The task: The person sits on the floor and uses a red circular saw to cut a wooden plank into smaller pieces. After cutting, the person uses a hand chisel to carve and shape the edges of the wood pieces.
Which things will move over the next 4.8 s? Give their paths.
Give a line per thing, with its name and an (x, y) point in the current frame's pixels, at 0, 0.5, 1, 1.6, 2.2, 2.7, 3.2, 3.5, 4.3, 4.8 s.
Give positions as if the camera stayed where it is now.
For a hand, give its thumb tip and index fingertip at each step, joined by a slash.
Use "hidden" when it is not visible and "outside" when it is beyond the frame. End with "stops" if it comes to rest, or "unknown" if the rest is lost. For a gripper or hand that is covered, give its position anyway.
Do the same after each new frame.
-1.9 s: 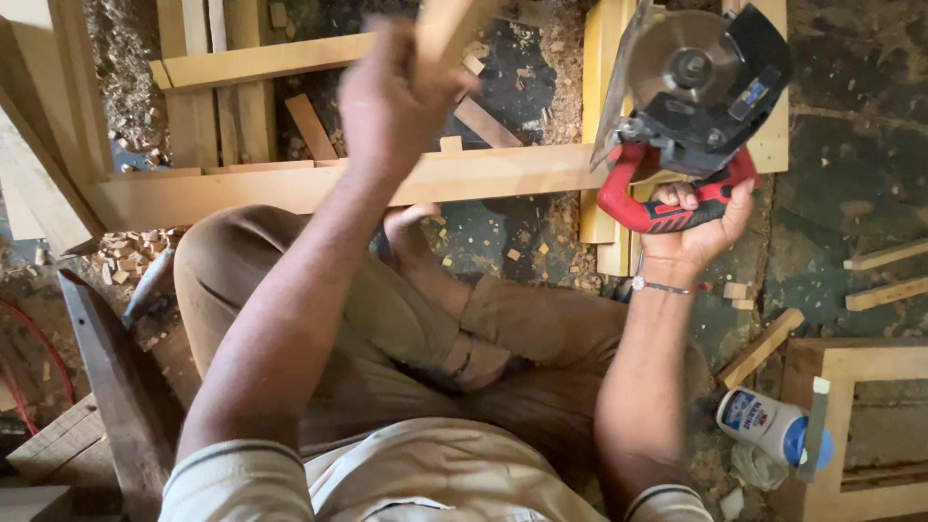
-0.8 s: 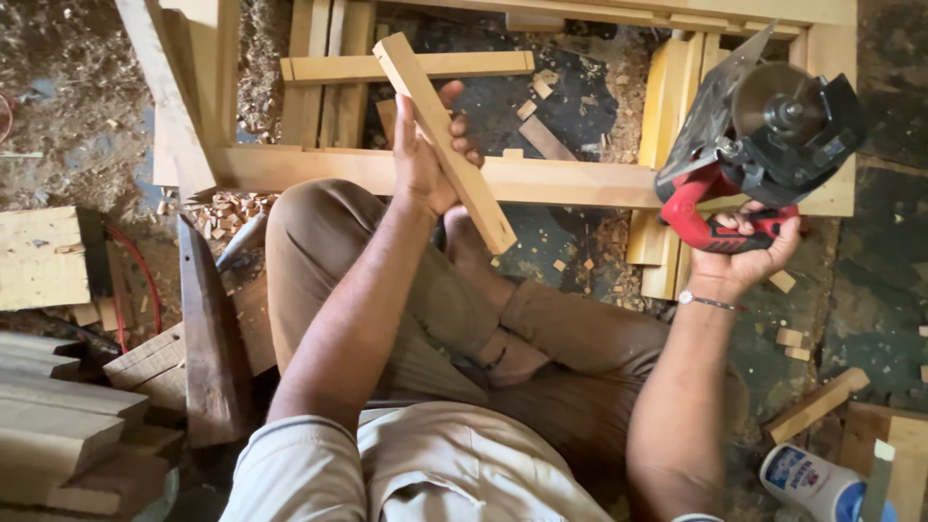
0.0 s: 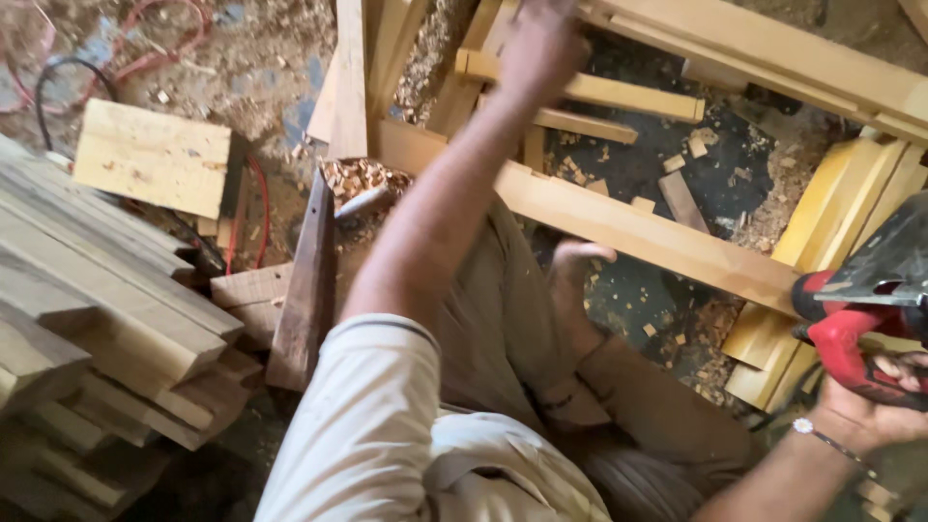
red and black circular saw: (877, 297) (916, 284) outside outside outside outside outside outside (799, 341) (785, 337)
wooden slat with several saw notches: hidden (364, 18) (632, 136) (655, 210) (652, 219) (638, 225) (629, 232) (633, 218) stops
left hand: (567, 72)/(574, 4) (374, 56)/(335, 20) (634, 165)/(661, 114) (668, 215)/(671, 201) (651, 247)/(657, 211) (622, 234)/(658, 214) (620, 232)/(639, 221) (641, 253)/(654, 213) (648, 257)/(656, 217) (648, 256)/(660, 219)
right hand: outside/(927, 365) outside/(927, 361) outside outside outside outside outside outside (800, 387)/(820, 372) (793, 387)/(809, 377)

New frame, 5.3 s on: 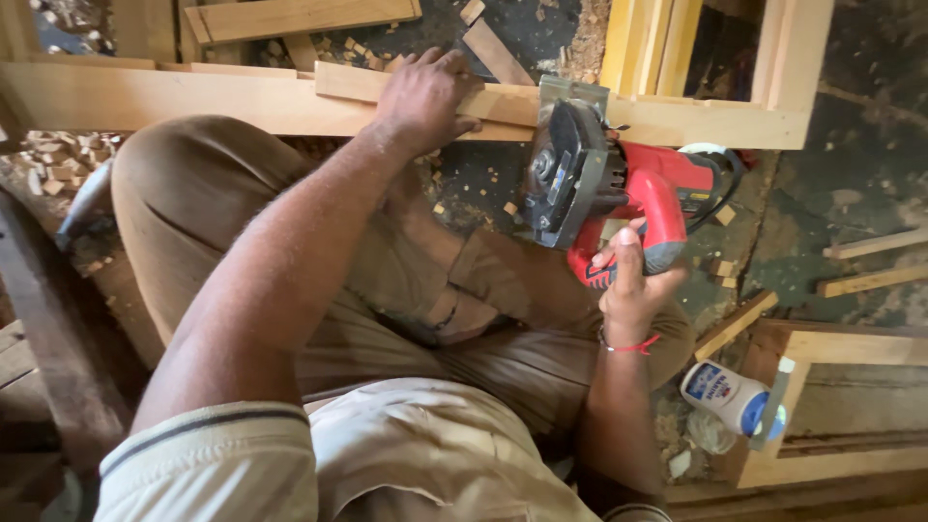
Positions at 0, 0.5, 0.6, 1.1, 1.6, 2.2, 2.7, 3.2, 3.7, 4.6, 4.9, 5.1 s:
red and black circular saw: (609, 181) (612, 176) (610, 175) (613, 168) (618, 158) (613, 109) (661, 32) (702, 109) (722, 75) (714, 79) (719, 78) (723, 77)
wooden slat with several saw notches: (441, 96) (444, 96) (443, 97) (443, 98) (445, 96) (435, 101) (385, 83) (477, 65) (447, 7) (446, 46) (487, 12) (453, 94)
left hand: (479, 132)/(478, 86) (480, 135)/(479, 84) (480, 134)/(479, 85) (482, 136)/(479, 87) (481, 136)/(480, 89) (474, 140)/(474, 98) (427, 120)/(421, 55) (487, 99)/(487, 47) outside outside (515, 60)/(492, 4) (510, 139)/(521, 78)
right hand: (629, 227)/(637, 216) (635, 227)/(645, 208) (634, 224)/(643, 207) (636, 214)/(645, 196) (637, 202)/(648, 185) (652, 142)/(662, 126) (742, 73)/(717, 54) (741, 164)/(730, 137) (738, 149)/(724, 125) (733, 151)/(713, 131) (738, 149)/(718, 133) (738, 154)/(722, 129)

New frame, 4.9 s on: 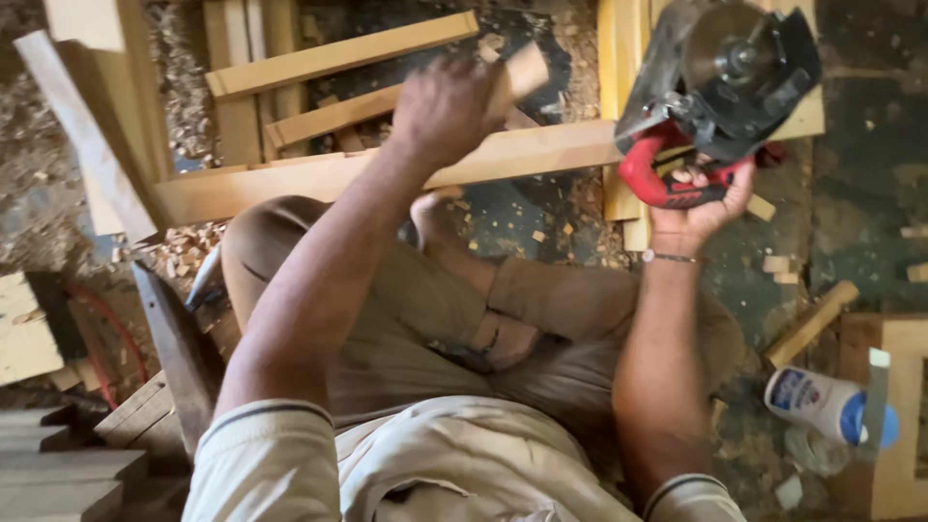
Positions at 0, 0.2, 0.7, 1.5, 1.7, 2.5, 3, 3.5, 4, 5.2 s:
red and black circular saw: (713, 101) (718, 100) (720, 107) (613, 183) (597, 189) (593, 189) (588, 178) (592, 174) (597, 188) (603, 176)
wooden slat with several saw notches: (476, 99) (465, 164) (470, 163) (466, 159) (467, 164) (468, 164) (467, 165) (470, 162) (476, 163) (483, 162)
left hand: (504, 129)/(480, 91) (521, 192)/(522, 140) (437, 184)/(441, 152) (466, 188)/(469, 146) (466, 185)/(471, 151) stops
right hand: (754, 162)/(727, 151) (756, 167)/(730, 146) (763, 173)/(745, 151) (648, 219)/(661, 195) (616, 230)/(629, 209) (620, 233)/(628, 219) (614, 220)/(619, 207) (619, 217)/(625, 203) (621, 229)/(627, 216) (629, 214)/(632, 201)

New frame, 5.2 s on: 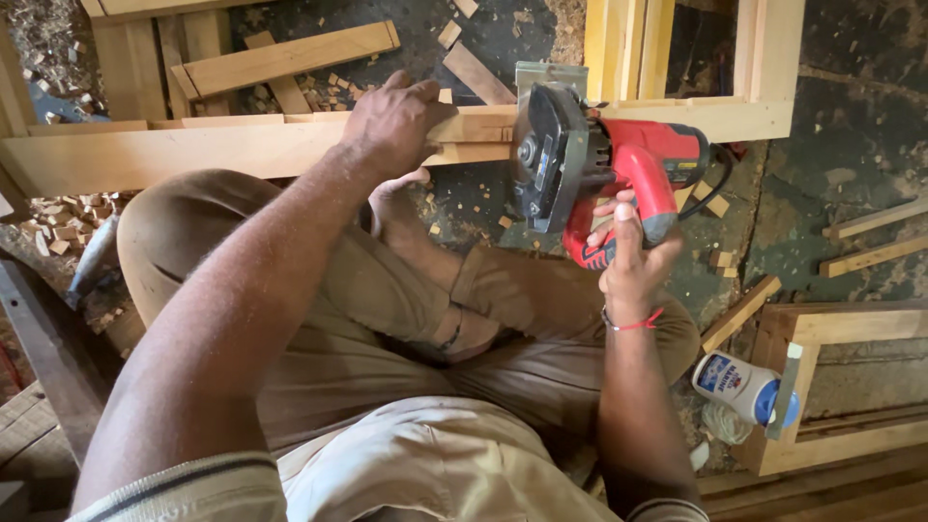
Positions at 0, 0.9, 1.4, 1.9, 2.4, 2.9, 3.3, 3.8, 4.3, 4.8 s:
red and black circular saw: (599, 164) (601, 163) (604, 182) (605, 172) (603, 182) (603, 171) (605, 165) (616, 198) (674, 194) (674, 192)
wooden slat with several saw notches: (457, 128) (457, 127) (458, 130) (457, 132) (456, 132) (456, 130) (457, 130) (464, 126) (482, 122) (428, 126)
left hand: (434, 154)/(451, 112) (434, 153)/(451, 112) (435, 155)/(450, 116) (435, 158)/(450, 117) (435, 157)/(450, 116) (438, 158)/(452, 115) (438, 157)/(452, 115) (437, 157)/(444, 118) (452, 154)/(472, 102) (445, 176)/(487, 119)
right hand: (624, 208)/(625, 193) (630, 205)/(630, 193) (631, 228)/(633, 217) (632, 215)/(635, 199) (629, 227)/(633, 212) (634, 218)/(634, 203) (634, 206)/(636, 193) (664, 245)/(665, 221) (728, 275)/(713, 237) (732, 273)/(715, 237)

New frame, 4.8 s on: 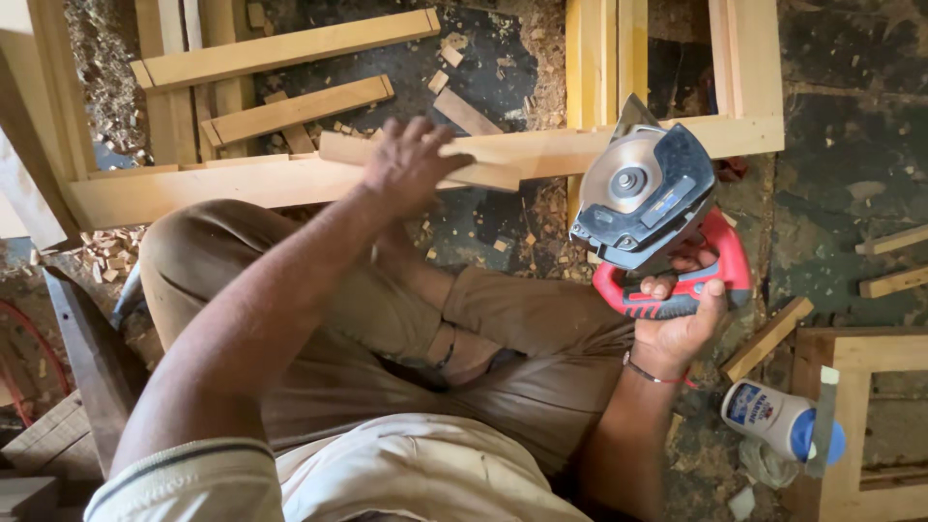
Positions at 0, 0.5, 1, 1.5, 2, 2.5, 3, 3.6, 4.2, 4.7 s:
red and black circular saw: (657, 210) (632, 216) (588, 212) (573, 210) (571, 201) (568, 195) (569, 192) (570, 180) (571, 122) (673, 110)
left hand: (437, 207)/(472, 153) (433, 167)/(439, 135) (444, 183)/(437, 146) (447, 183)/(441, 145) (448, 185)/(442, 146) (448, 186)/(442, 147) (450, 188)/(444, 147) (450, 187)/(447, 149) (449, 187)/(447, 151) (459, 188)/(463, 133)
right hand: (722, 287)/(704, 253) (690, 280)/(686, 249) (619, 257)/(625, 229) (601, 257)/(609, 237) (603, 246)/(613, 224) (599, 236)/(608, 214) (600, 229)/(605, 214) (603, 214)/(611, 196) (617, 139)/(626, 123) (729, 189)/(705, 167)

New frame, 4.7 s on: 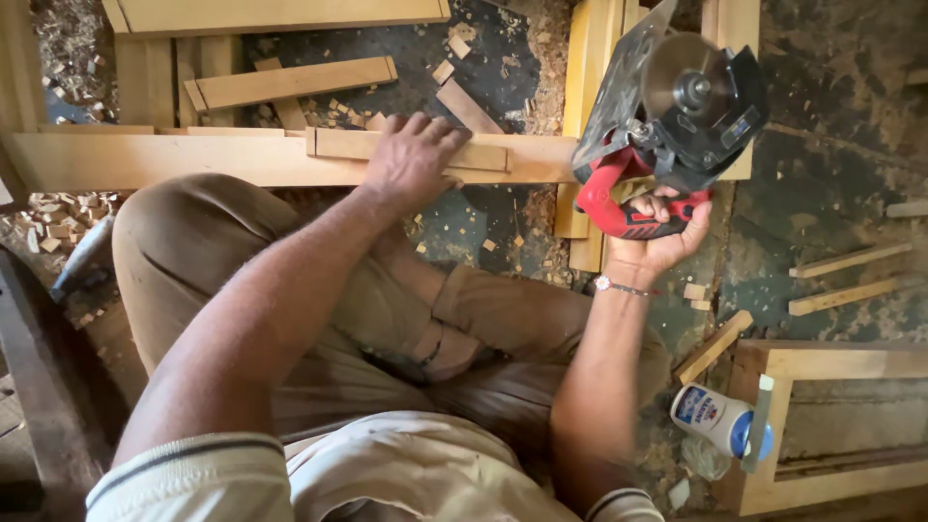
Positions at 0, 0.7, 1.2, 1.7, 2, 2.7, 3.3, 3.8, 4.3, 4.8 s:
wooden slat with several saw notches: (409, 151) (406, 143) (447, 99) (449, 94) (442, 88) (413, 72) (356, 38) (361, 38) (332, 46) (292, 15)
left hand: (459, 185)/(466, 130) (471, 174)/(483, 120) (464, 104)/(467, 80) (464, 98)/(466, 72) (463, 112)/(460, 55) (449, 76)/(477, 57) outside outside outside outside
right hand: (712, 206)/(692, 184) (699, 210)/(675, 197) (697, 208)/(670, 192) (695, 206)/(670, 189) (695, 208)/(672, 192) (694, 207)/(673, 189) (705, 201)/(679, 187) (705, 203)/(679, 191) (707, 197)/(681, 186) (710, 190)/(685, 181)

